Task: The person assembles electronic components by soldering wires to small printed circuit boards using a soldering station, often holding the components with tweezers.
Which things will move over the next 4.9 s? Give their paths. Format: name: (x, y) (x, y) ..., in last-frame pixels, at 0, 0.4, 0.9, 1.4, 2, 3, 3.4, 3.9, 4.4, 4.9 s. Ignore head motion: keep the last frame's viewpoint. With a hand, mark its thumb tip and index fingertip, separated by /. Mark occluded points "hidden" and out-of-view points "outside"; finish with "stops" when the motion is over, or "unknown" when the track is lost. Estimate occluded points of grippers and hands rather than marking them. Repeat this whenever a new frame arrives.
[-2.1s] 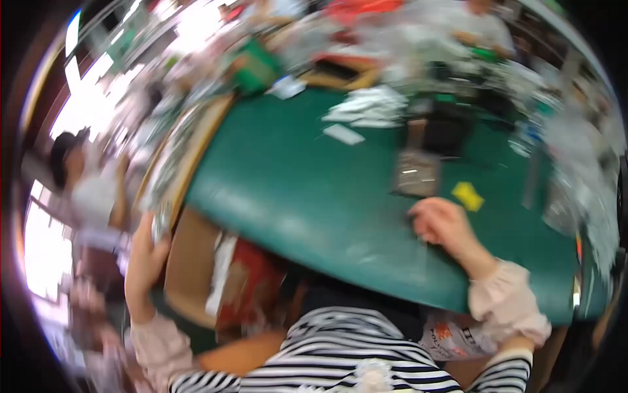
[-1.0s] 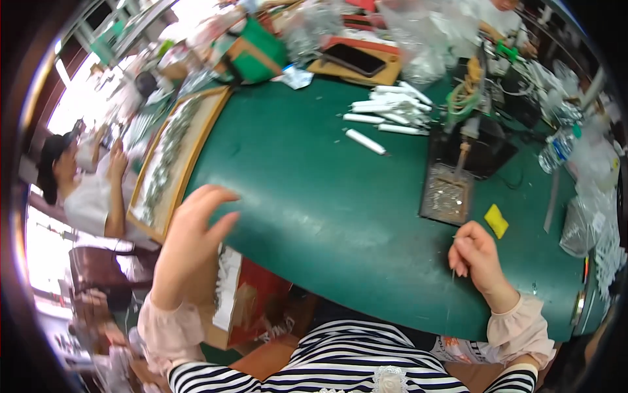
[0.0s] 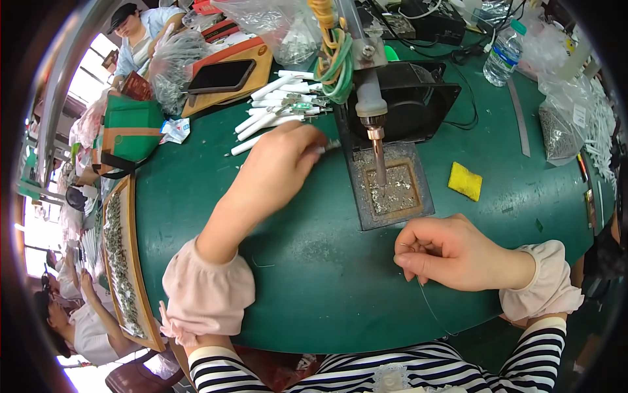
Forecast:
thin solder wire: (428, 303) (419, 285) (429, 281) (428, 283) (419, 269) (432, 259) (422, 255) (420, 254) stops
white stylus tube with circuit board: (319, 149) (372, 246) (377, 242) (377, 239) (380, 232) (376, 214) (376, 206) stops
left hand: (314, 154)/(320, 143) (368, 251)/(380, 237) (384, 246)/(384, 240) (383, 246)/(384, 238) (380, 240)/(379, 233) (374, 216)/(374, 215) (375, 206)/(374, 208) (374, 204)/(372, 203) (371, 207)/(369, 205) (379, 211)/(372, 206)
right hand: (403, 264)/(408, 259) (409, 236)/(408, 230) (411, 239)/(412, 225) (410, 237)/(409, 229) (411, 232)/(408, 210) (417, 204)/(418, 193) (405, 201)/(409, 195) (407, 198)/(409, 193) (409, 193)/(415, 191) (403, 203)/(409, 196)

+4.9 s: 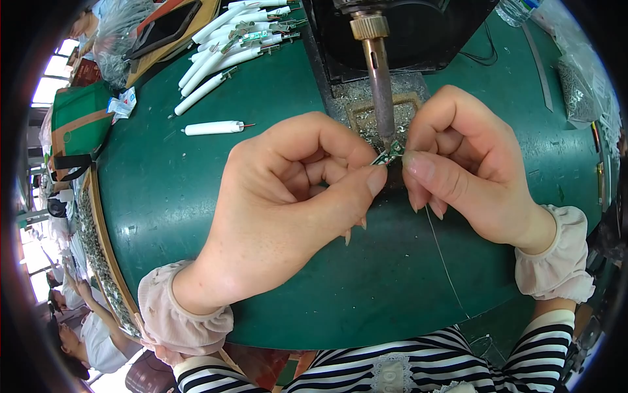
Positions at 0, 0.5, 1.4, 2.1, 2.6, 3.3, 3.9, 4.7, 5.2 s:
thin solder wire: (439, 250) (440, 261) (442, 277) (443, 277) (432, 277) (424, 270) (447, 281) (443, 279) (442, 278)
white stylus tube with circuit board: (374, 165) (375, 162) (386, 219) (342, 247) stops
white stylus tube with circuit board: (198, 94) (198, 94) (198, 94) (206, 77) (291, 168) (352, 216) (355, 213) stops
left hand: (375, 178)/(364, 169) (370, 174)/(358, 172) (384, 232)/(383, 223) (215, 91)/(209, 79) (288, 184)/(274, 167) (374, 227)/(372, 209) (381, 221)/(374, 208) (371, 224)/(369, 205) (372, 224)/(370, 203)

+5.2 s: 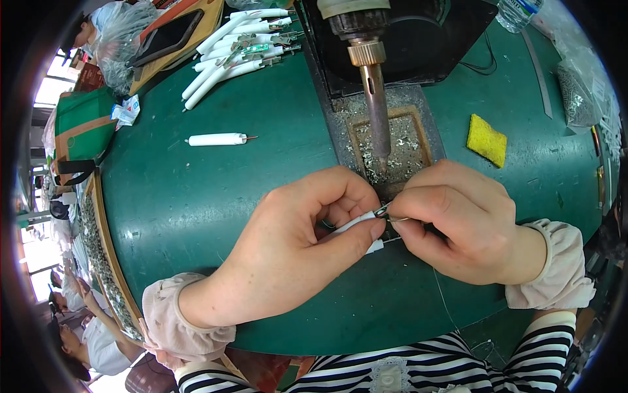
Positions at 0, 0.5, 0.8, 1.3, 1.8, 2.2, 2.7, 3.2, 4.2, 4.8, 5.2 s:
thin solder wire: (439, 287) (438, 285) (437, 285) (437, 284) (442, 266) (442, 260) (435, 260) (433, 259) (433, 261) (443, 262) (445, 271)
white stylus tube with circuit board: (354, 222) (355, 221) (354, 221) (354, 220) (361, 205) (363, 180) (362, 178) (362, 180) (374, 186) (377, 194) (351, 220)
left hand: (371, 234)/(369, 214) (370, 234)/(368, 213) (368, 233)/(366, 213) (368, 234)/(367, 214) (371, 216)/(367, 200) (368, 190)/(360, 179) (367, 184)/(363, 175) (367, 190)/(362, 178) (364, 173)/(359, 174) (374, 189)/(368, 191) (368, 246)/(372, 237)

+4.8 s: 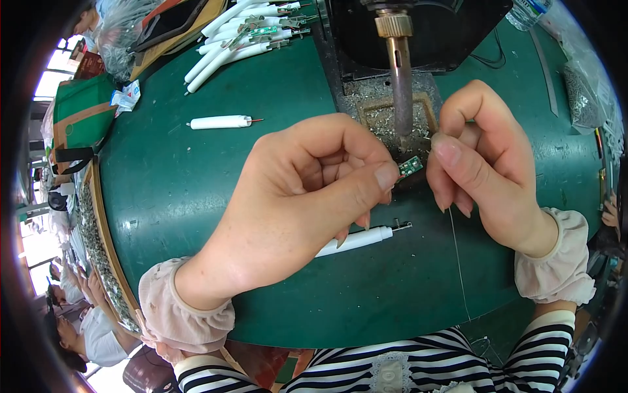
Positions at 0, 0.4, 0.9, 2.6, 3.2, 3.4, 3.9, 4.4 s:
thin solder wire: (457, 251) (457, 260) (452, 264) (446, 297) (443, 303) (450, 306) (475, 302) (486, 346)
white stylus tube with circuit board: (392, 177) (364, 204) (337, 229) (337, 229) (337, 229) (337, 229) hidden hidden
white stylus tube with circuit board: (208, 72) (208, 72) (228, 65) (367, 222) (239, 96) (259, 115) (359, 239) (391, 270)
left hand: (387, 173)/(380, 176) (376, 235)/(381, 225) (222, 78)/(220, 56) (338, 221)/(343, 209) (238, 99)/(244, 84) (247, 130)/(266, 93) (334, 256)/(380, 251) (358, 253)/(415, 281)
right hand: (446, 142)/(453, 137) (438, 160)/(449, 154) (421, 170)/(434, 164) (404, 230)/(410, 213) (413, 234)/(416, 228) (422, 239)/(429, 236) (472, 244)/(485, 230) (469, 293)/(480, 304)

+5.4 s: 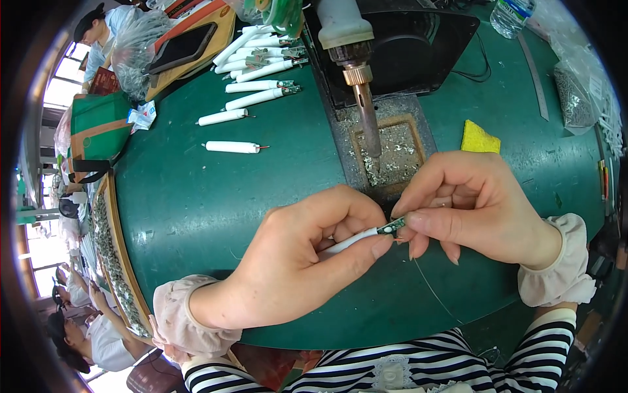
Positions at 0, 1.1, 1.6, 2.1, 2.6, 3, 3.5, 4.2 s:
thin solder wire: (428, 283) (430, 272) (439, 286) (439, 285) (427, 258) (437, 260) (437, 259) (425, 259)
white stylus tube with circuit board: (353, 241) (368, 227) (359, 232) (353, 239) (369, 217) (375, 201) (372, 202) (373, 179)
left hand: (376, 244)/(375, 228) (378, 233)/(380, 225) (379, 235)/(379, 221) (368, 241)/(372, 222) (372, 221)/(370, 216) (373, 205)/(372, 202) (372, 204)/(372, 201) (365, 178)/(371, 177)
right hand: (418, 222)/(408, 209) (414, 225)/(409, 199) (412, 221)/(411, 216) (413, 223)/(410, 216) (423, 194)/(421, 169) (413, 193)/(404, 174) (414, 194)/(408, 166) (407, 176)/(418, 162)

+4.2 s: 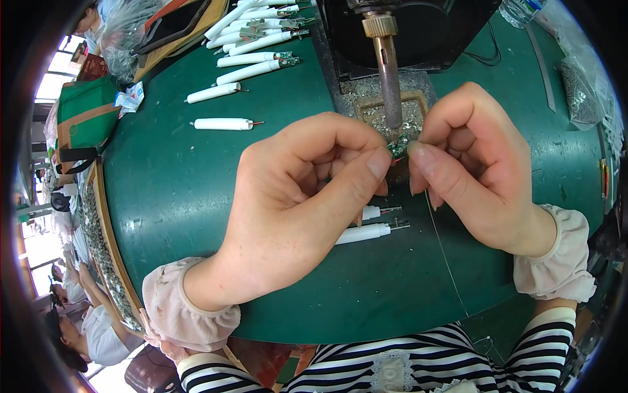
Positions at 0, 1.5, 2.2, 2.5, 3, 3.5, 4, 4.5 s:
thin solder wire: (442, 250) (438, 243) (437, 238) (441, 238) (435, 242) (435, 245) (451, 256) (463, 278)
white stylus tube with circuit board: (386, 157) (378, 165) (375, 148) (373, 155) (376, 149) (378, 150) (365, 208) (378, 255)
left hand: (377, 156)/(382, 155) (379, 174)/(379, 168) (379, 153)/(378, 151) (379, 160)/(374, 160) (379, 150)/(378, 148) (378, 151)/(378, 150) (389, 217)/(387, 201) (359, 214)/(363, 187)
right hand: (423, 155)/(434, 141) (430, 161)/(427, 141) (425, 146)/(430, 132) (432, 142)/(437, 130) (423, 149)/(427, 136) (429, 140)/(434, 135) (426, 195)/(424, 175) (431, 248)/(437, 236)

